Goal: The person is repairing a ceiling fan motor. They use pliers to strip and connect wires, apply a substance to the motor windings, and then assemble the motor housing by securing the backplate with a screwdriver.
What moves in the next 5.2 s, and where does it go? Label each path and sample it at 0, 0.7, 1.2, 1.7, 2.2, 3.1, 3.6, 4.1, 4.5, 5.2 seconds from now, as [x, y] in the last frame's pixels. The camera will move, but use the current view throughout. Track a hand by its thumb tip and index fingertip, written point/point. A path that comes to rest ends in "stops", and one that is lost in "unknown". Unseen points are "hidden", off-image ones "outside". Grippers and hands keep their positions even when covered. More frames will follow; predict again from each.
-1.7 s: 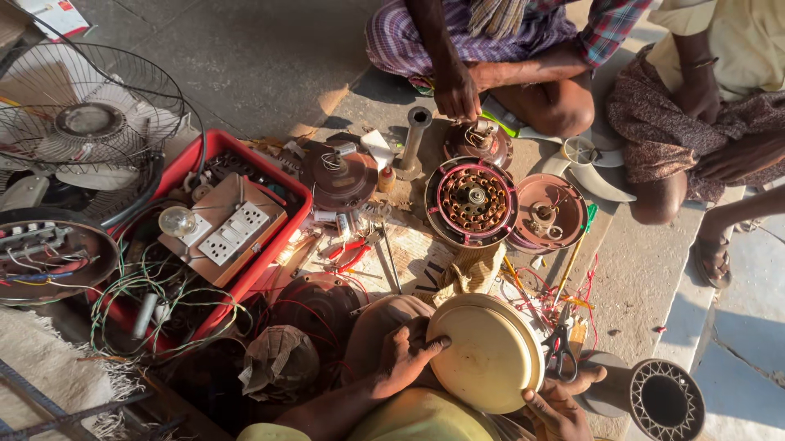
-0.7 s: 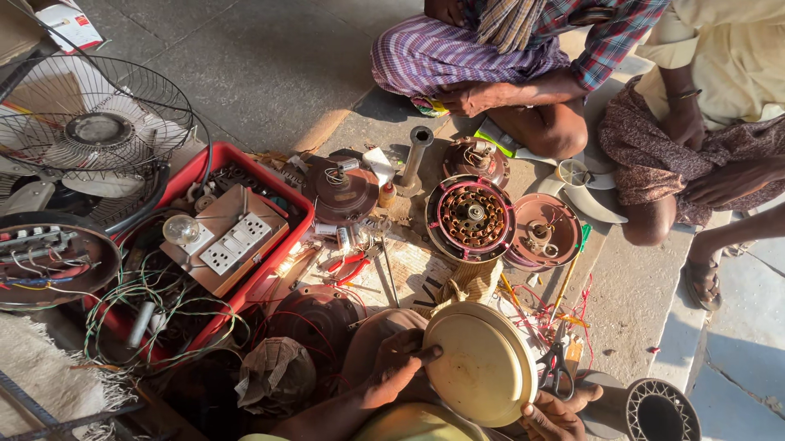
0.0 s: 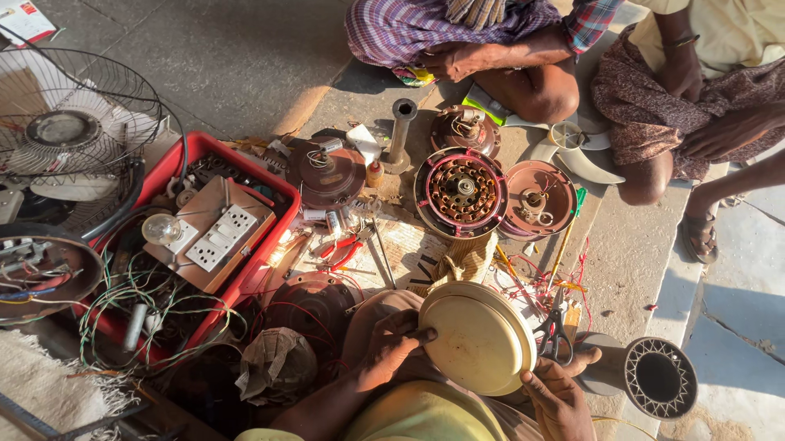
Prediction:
cream round motor cover: [476, 338] [467, 358] [468, 356] [468, 350] [471, 342] [411, 340] [404, 344] [419, 342] [418, 338] [418, 332]
small white tube: [529, 249] [529, 249] [529, 249] [529, 249] [529, 249] [529, 249] [548, 258] [566, 266] [551, 217] [478, 200]
left hand: [431, 334]/[433, 324] [420, 347]/[429, 317] [418, 348]/[427, 317] [417, 346]/[425, 318] [421, 341]/[424, 314] [380, 331]/[378, 313] [368, 352]/[370, 343] [381, 351]/[382, 345] stops
right hand: [530, 378]/[523, 366] [516, 414]/[522, 403] [516, 410]/[521, 396] [520, 399]/[520, 386] [525, 388]/[522, 377] [539, 310]/[538, 306] [541, 272]/[549, 277] [570, 279]/[573, 285] [564, 237]/[568, 231] [492, 216]/[495, 208]

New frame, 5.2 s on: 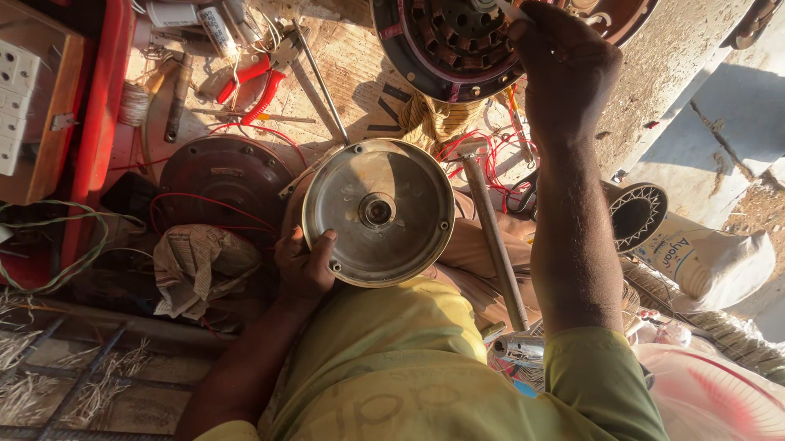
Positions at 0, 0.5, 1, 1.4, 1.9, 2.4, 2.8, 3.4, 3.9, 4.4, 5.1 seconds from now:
cream round motor cover: [378, 212] [377, 212] [376, 212] [381, 213] [369, 214] [373, 215] [375, 200] [454, 340] [478, 269] [417, 237] [529, 7]
small white tube: [512, 11] [505, 10] [505, 9] [566, 26] [598, 108] [595, 110] [592, 111] [587, 113] [587, 113] [587, 113] hidden
left hand: [335, 240]/[330, 231] [327, 233]/[314, 198] [326, 233]/[309, 195] [332, 234]/[329, 228] [325, 236]/[323, 222] [330, 238]/[327, 232] [314, 219]/[291, 173] [362, 285]/[390, 239] [419, 305]/[419, 242] [363, 265]/[349, 205] outside
right hand: [519, 29]/[527, 5] [512, 26]/[518, 2] [511, 21]/outside [566, 43]/[569, 24] [592, 116]/[594, 110] [542, 96]/[547, 94] [503, 205]/[509, 201] [524, 409]/[538, 409] [566, 284]/[553, 273] [489, 265]/[478, 250] [611, 47]/[589, 28]

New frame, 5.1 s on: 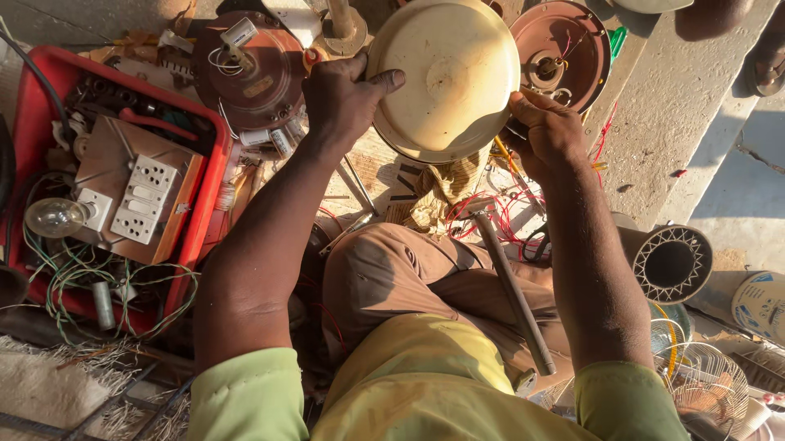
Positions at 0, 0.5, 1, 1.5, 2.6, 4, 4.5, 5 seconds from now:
cream round motor cover: [443, 78] [442, 78] [442, 76] [445, 77] [413, 40] [402, 86] [405, 84] [419, 46]
hammer: [510, 284] [510, 284] [510, 284] [510, 284] [451, 222] hidden [683, 286] [586, 266]
tangled red wire: [503, 208] [503, 208] [503, 208] [503, 208] [503, 208] [503, 208] [503, 208] [517, 163]
left hand: [403, 74]/[385, 53] [401, 68]/[379, 70] [398, 71]/[381, 70] [398, 69]/[383, 66] [418, 35]/[406, 40] [380, 87]/[358, 68] [385, 88]/[357, 73] [407, 83]/[363, 56]
right hand: [517, 92]/[504, 86] [514, 89]/[508, 84] [517, 87]/[508, 83] [517, 83]/[508, 81] [461, 189]/[462, 181] unknown

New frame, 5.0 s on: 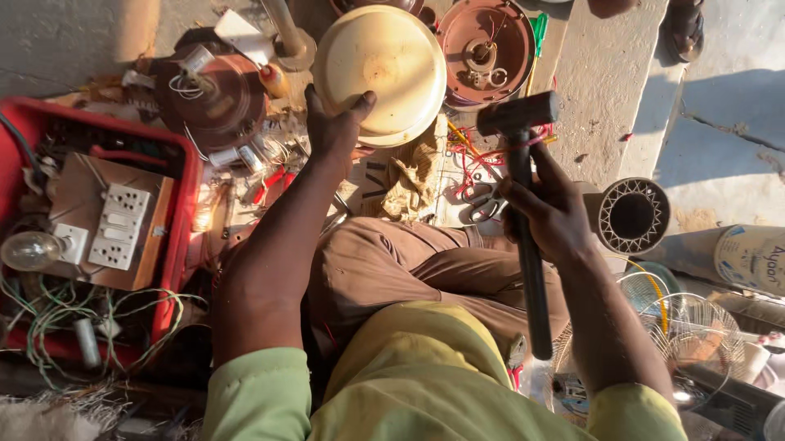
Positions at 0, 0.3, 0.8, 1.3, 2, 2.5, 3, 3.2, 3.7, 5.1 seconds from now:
cream round motor cover: [379, 75] [390, 94] [378, 103] [389, 98] [381, 96] [379, 95] [387, 91] [392, 86] [383, 76] [393, 101]
hammer: [525, 214] [470, 190] [437, 160] [425, 159] [408, 157] [442, 153] [435, 177] [409, 158] [465, 209] [468, 242]
tangled red wire: [481, 159] [449, 148] [429, 135] [418, 140] [398, 145] [429, 149] [418, 145] [394, 150] hidden [447, 213]
left hand: [373, 106]/[332, 91] [384, 113]/[330, 95] [383, 107]/[322, 92] [381, 104]/[319, 88] [379, 113]/[327, 95] [383, 106]/[324, 87] [375, 122]/[354, 105] [379, 122]/[369, 121] [362, 114]/[352, 120] [365, 92]/[352, 81]
right hand: [507, 191]/[523, 143] [455, 152]/[456, 118] [425, 124]/[429, 90] [417, 130]/[417, 100] [388, 116]/[392, 107] [420, 103]/[418, 102] [413, 135]/[414, 106] [393, 129]/[393, 103] [438, 176]/[436, 181] [460, 109]/[446, 96]

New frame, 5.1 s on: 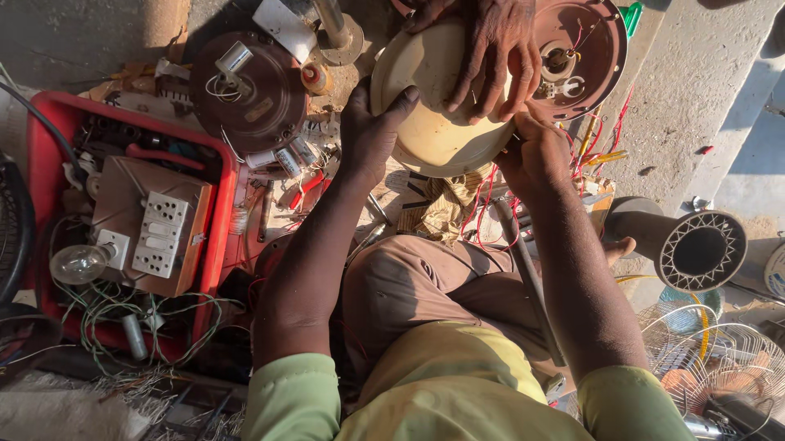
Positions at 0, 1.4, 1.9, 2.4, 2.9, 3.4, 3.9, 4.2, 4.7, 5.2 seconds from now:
cream round motor cover: [442, 100] [445, 96] [441, 100] [494, 155] [607, 340] hidden hidden hidden hidden hidden
fan motor with copper windings and cream housing: hidden hidden hidden [424, 139] [544, 281] [541, 287] [470, 285] [301, 393] outside [299, 391]
left hand: [412, 93]/[395, 75] [409, 89]/[392, 70] [393, 81]/[381, 70] [433, 186]/[428, 139] [480, 265]/[499, 243] [532, 335]/[503, 232] [469, 344]/[431, 248] outside/[215, 375] outside [296, 431]/[231, 365]
right hand: [520, 112]/[503, 94] [520, 106]/[500, 95] [519, 109]/[497, 105] [592, 120]/[524, 102] [693, 196]/[623, 223] [659, 198]/[592, 197] [552, 214]/[492, 210] [398, 378]/[352, 333] outside [375, 375]/[348, 330]

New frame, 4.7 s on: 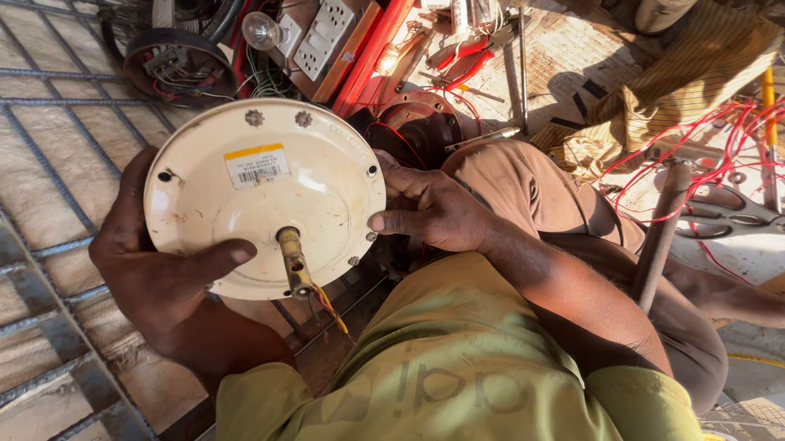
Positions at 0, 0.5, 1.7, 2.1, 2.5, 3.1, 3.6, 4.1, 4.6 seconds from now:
fan motor with copper windings and cream housing: [265, 200] [423, 156] [524, 180] [520, 169] [516, 169] [510, 172] [508, 174] [526, 179] [530, 213]
yellow-handled screwdriver: outside outside outside outside [628, 200] [590, 186] [594, 168] [607, 182] [628, 161]
left hand: [245, 245]/[177, 151] [406, 174]/[394, 95] [527, 184]/[527, 126] [531, 184]/[517, 123] [532, 182]/[508, 122] [530, 185]/[508, 123] [521, 188]/[505, 127] [550, 182]/[534, 126] [556, 184]/[533, 175]
right hand: [376, 225]/[352, 175] [484, 196]/[483, 157] outside unknown

